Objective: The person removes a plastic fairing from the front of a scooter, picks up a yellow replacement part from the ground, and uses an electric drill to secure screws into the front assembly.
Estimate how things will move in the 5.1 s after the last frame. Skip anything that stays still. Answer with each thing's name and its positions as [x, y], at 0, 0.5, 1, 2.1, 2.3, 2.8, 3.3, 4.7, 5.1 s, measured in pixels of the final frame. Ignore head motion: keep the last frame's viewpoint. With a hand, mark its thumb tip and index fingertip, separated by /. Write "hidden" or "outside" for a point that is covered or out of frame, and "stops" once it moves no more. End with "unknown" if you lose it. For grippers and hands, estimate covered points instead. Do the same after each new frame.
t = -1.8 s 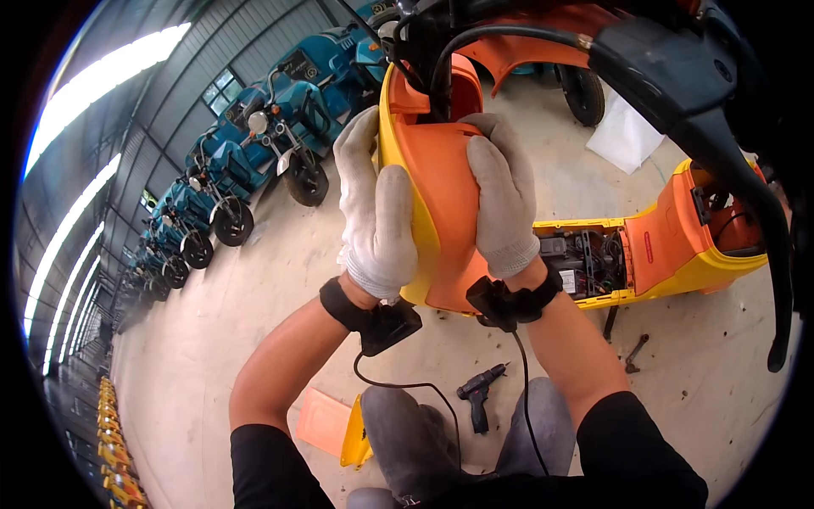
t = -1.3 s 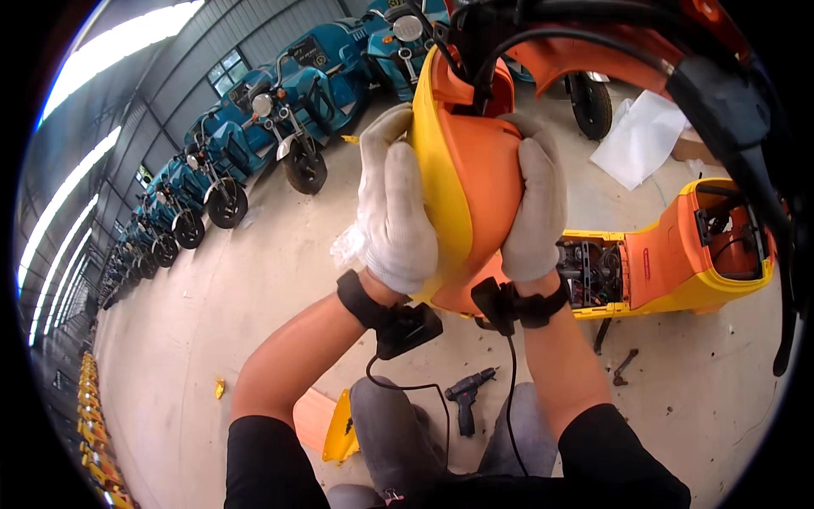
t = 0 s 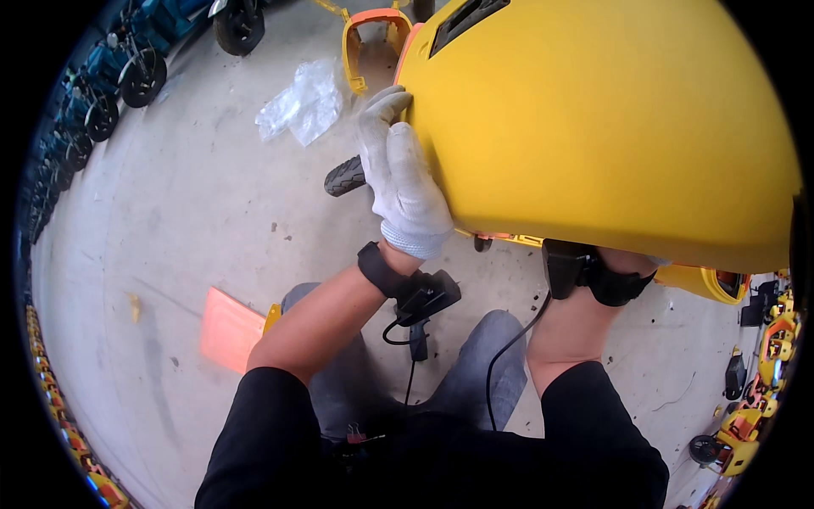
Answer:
left hand: [398, 130]/[409, 100] [378, 156]/[395, 146] [427, 173]/[440, 165] [448, 186]/[449, 181] [444, 182]/[445, 172] [450, 211]/[450, 182] [457, 222]/[455, 195] [457, 219]/[441, 190] [472, 226]/[451, 194]
right hand: [591, 183]/[621, 160] [571, 172]/[575, 154] [534, 194]/[520, 185] [453, 243]/[516, 212] [460, 236]/[515, 210] [463, 232]/[512, 210] [473, 230]/[518, 209] [445, 225]/[509, 207] [461, 222]/[505, 211]

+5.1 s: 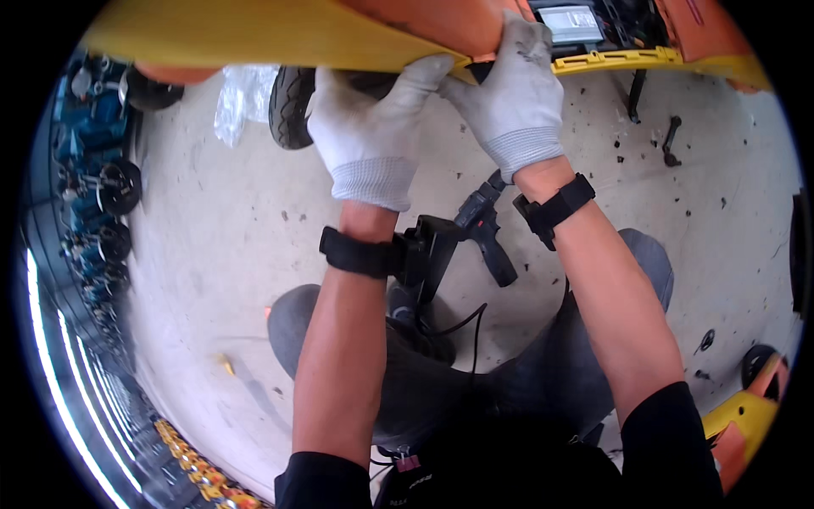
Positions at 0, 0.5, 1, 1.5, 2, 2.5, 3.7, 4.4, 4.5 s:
left hand: [447, 58]/[384, 37] [418, 90]/[463, 100] [466, 77]/[533, 43] [477, 91]/[542, 63] [489, 91]/[550, 73] [510, 88]/[559, 80] [476, 77]/[556, 68] [491, 72]/[551, 56] [491, 72]/[552, 56]
right hand: [449, 76]/[502, 24] [483, 61]/[518, 21] [533, 86]/[570, 59] [570, 107]/[582, 107] [578, 106]/[594, 114] [457, 84]/[512, 63] [472, 73]/[513, 55] [464, 67]/[516, 49] [466, 66]/[515, 48]

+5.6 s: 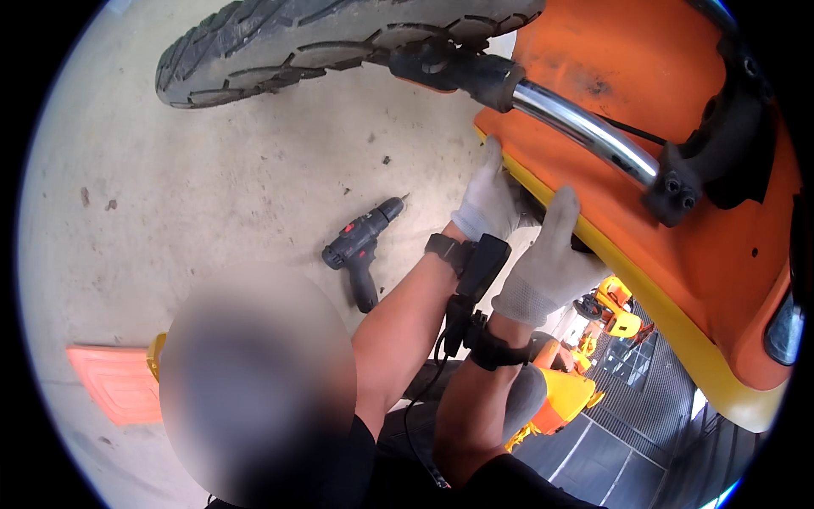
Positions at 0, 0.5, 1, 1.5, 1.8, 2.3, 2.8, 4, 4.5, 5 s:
black cordless drill: [357, 244] [357, 244] [357, 244] [357, 244] [357, 244] [357, 244] [358, 242] [389, 176] [366, 199] [433, 158]
left hand: [483, 130]/[537, 149] [497, 141]/[486, 138] [536, 213]/[511, 155] [560, 229]/[521, 160] [592, 273]/[530, 175] [594, 226]/[545, 164] [590, 225]/[546, 155] [582, 214]/[549, 153] [579, 207]/[553, 155] [575, 204]/[548, 155]
right hand: [567, 185]/[594, 195] [560, 185]/[590, 190] [599, 247]/[603, 228] [616, 258]/[618, 236] [619, 264]/[620, 239] [505, 257]/[500, 251] [352, 275]/[364, 261] [405, 214]/[428, 192] [409, 219]/[432, 190] [410, 206]/[434, 183]

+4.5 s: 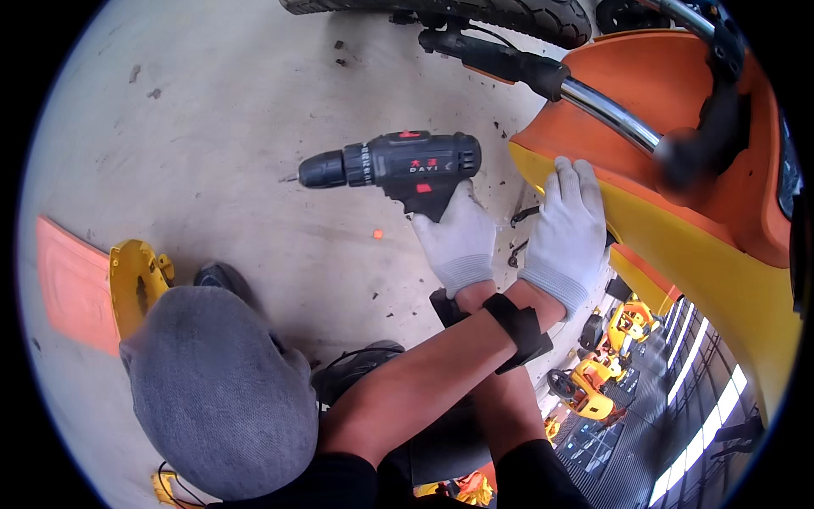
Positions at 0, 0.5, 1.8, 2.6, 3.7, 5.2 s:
black cordless drill: [407, 168] [477, 146] [429, 202] [554, 346] [494, 134] [545, 136]
left hand: [597, 220]/[581, 168] [594, 216]/[576, 169] [583, 231]/[556, 158] [533, 214]/[534, 155] [578, 211]/[537, 149] [579, 220]/[534, 157]
right hand: [435, 210]/[462, 191] [440, 196]/[465, 185] [427, 238]/[449, 224] [497, 359]/[507, 352] [465, 208]/[482, 189] [473, 215]/[488, 195]

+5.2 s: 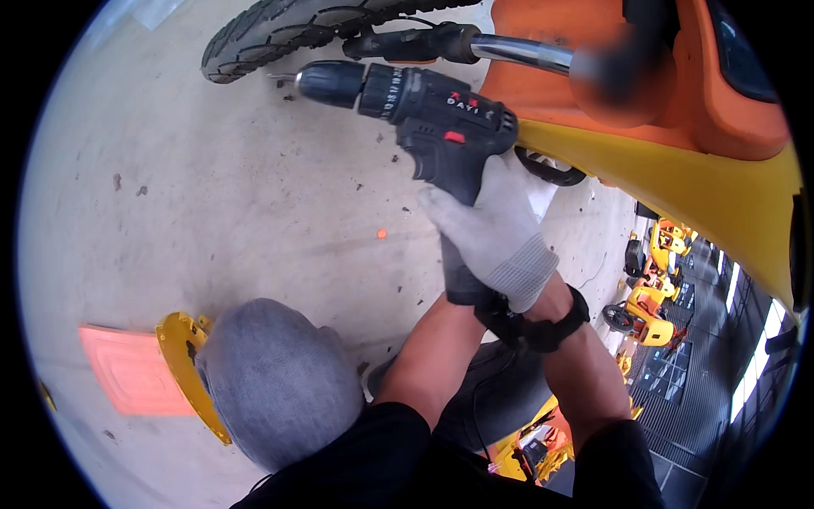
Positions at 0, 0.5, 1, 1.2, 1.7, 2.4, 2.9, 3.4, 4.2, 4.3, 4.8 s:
black cordless drill: [430, 118] [329, 188] [485, 97] [403, 140] [561, 270] [558, 238] [407, 248] [396, 250] [440, 230] [467, 215] [484, 217]
left hand: [556, 161]/[489, 116] [554, 155]/[492, 111] [556, 161]/[492, 111] [557, 162]/[492, 110] [540, 174]/[486, 105] [527, 153]/[496, 92] [505, 127]/[481, 81] [494, 113]/[486, 80] [440, 133]/[423, 109] [402, 151]/[389, 137] [396, 207]/[393, 198]
right hand: [423, 202]/[440, 175] [388, 284]/[419, 223] [429, 217]/[453, 180] [422, 248]/[443, 197] [564, 342]/[559, 307] [552, 265]/[549, 268] [417, 279]/[421, 271] [415, 277]/[413, 271] [448, 261]/[445, 252] [469, 245]/[465, 240] [487, 247]/[492, 239]

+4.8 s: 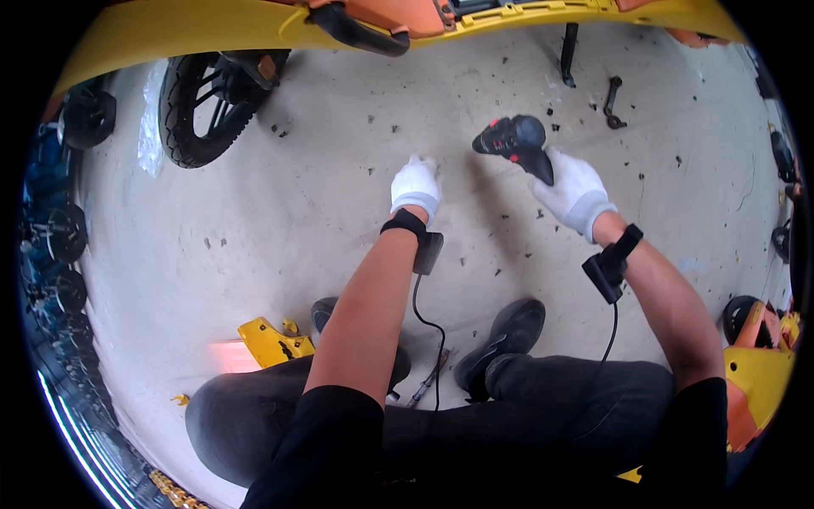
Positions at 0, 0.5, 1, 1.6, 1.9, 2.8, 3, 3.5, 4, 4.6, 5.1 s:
black cordless drill: [519, 143] [525, 179] [526, 143] [511, 158] [499, 169] [515, 152] [505, 158] [499, 164] [485, 179] [500, 175] [481, 163]
left hand: [436, 175]/[431, 167] [433, 176]/[430, 171] [413, 128]/[417, 128] [372, 98]/[388, 99] [358, 94]/[374, 94] [373, 84]/[387, 88] [374, 88]/[386, 90] [375, 91]/[391, 89] [383, 80]/[402, 81] [380, 67]/[405, 64] [382, 42]/[409, 51]
right hand: [538, 179]/[549, 167] [528, 217]/[532, 210] [523, 191]/[522, 173] [508, 208]/[502, 185] [507, 215]/[498, 169] [517, 191]/[513, 172] [514, 197]/[510, 169] [514, 204]/[506, 161] [506, 199]/[494, 164] [487, 228]/[490, 194] [495, 164]/[477, 169]

